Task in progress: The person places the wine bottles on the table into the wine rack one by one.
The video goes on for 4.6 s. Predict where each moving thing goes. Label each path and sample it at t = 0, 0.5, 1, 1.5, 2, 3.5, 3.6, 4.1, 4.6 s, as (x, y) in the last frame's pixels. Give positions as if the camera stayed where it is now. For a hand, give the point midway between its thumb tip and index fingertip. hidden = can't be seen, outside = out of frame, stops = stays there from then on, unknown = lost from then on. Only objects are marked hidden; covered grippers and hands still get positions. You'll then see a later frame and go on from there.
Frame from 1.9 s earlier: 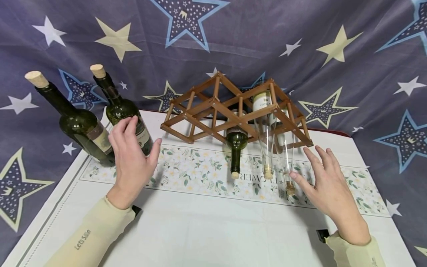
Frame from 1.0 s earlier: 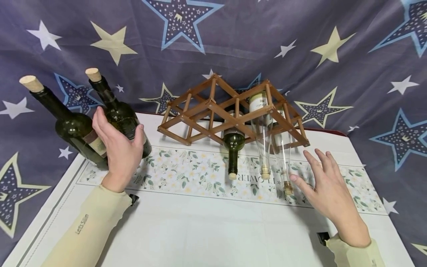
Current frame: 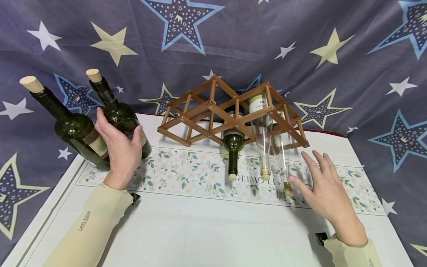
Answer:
dark green corked wine bottle with gray and white label: (122, 121) (123, 122) (125, 121) (128, 121) (135, 120) (171, 122) (173, 123) (183, 125) (191, 127)
left hand: (116, 117) (117, 118) (119, 118) (123, 117) (129, 115) (161, 116) (162, 116) (170, 118) (179, 120)

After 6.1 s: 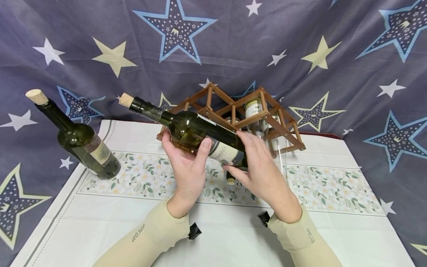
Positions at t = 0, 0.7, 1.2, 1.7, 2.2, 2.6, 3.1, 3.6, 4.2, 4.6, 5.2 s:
dark green corked wine bottle with gray and white label: (196, 133) (201, 133) (206, 131) (211, 132) (216, 132) (221, 133) (222, 136) (222, 142) (219, 147) (217, 149) (216, 152)
left hand: (186, 129) (193, 130) (197, 131) (195, 134) (184, 137) (176, 141) (169, 143) (175, 142) (184, 144) (187, 145) (188, 148)
right hand: (225, 149) (231, 146) (236, 144) (241, 144) (246, 143) (252, 143) (254, 146) (255, 149) (253, 153) (252, 154) (250, 155)

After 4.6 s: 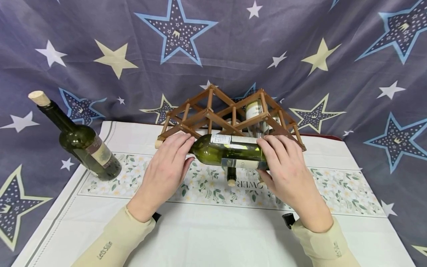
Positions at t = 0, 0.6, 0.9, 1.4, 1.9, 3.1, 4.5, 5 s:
dark green corked wine bottle with gray and white label: (218, 151) (217, 153) (216, 153) (216, 153) (213, 155) (203, 159) (175, 170) (169, 172)
left hand: (188, 146) (189, 149) (188, 150) (188, 150) (184, 153) (168, 160) (143, 182) (137, 185)
right hand: (253, 155) (251, 156) (251, 156) (251, 155) (248, 155) (255, 155) (288, 159) (292, 163)

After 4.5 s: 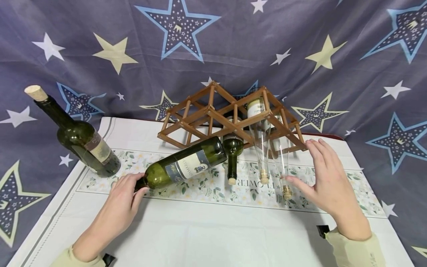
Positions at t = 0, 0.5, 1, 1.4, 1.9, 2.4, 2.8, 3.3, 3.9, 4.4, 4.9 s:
dark green corked wine bottle with gray and white label: (175, 168) (169, 170) (163, 172) (161, 172) (160, 169) (163, 166) (164, 166) (166, 167) (170, 165) (174, 163) (177, 158)
left hand: (143, 180) (137, 183) (132, 187) (130, 190) (132, 188) (138, 189) (141, 193) (144, 197) (149, 194) (158, 194) (162, 189)
right hand: (291, 159) (294, 163) (294, 168) (294, 170) (295, 172) (295, 173) (294, 173) (294, 173) (293, 173) (290, 175) (288, 176)

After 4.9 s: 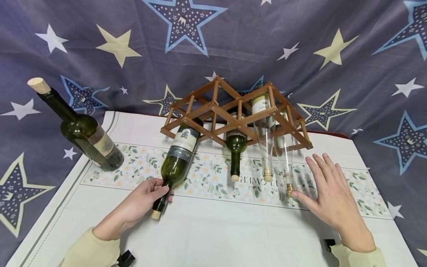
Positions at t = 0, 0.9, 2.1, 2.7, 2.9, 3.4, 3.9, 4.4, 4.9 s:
dark green corked wine bottle with gray and white label: (179, 154) (184, 145) (187, 139) (187, 137) (188, 136) (188, 133) stops
left hand: (164, 185) (173, 174) (177, 164) (179, 161) (179, 159) (181, 155) (182, 152) stops

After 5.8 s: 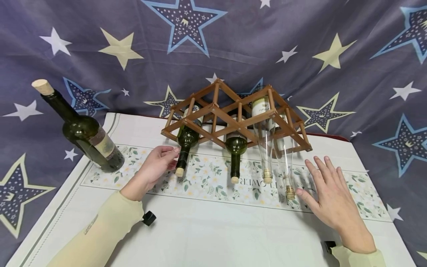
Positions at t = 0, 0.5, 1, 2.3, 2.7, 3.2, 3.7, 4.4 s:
left hand: (171, 148) (160, 145) (157, 145) (115, 140) (97, 137) (84, 134) (81, 135) (85, 133)

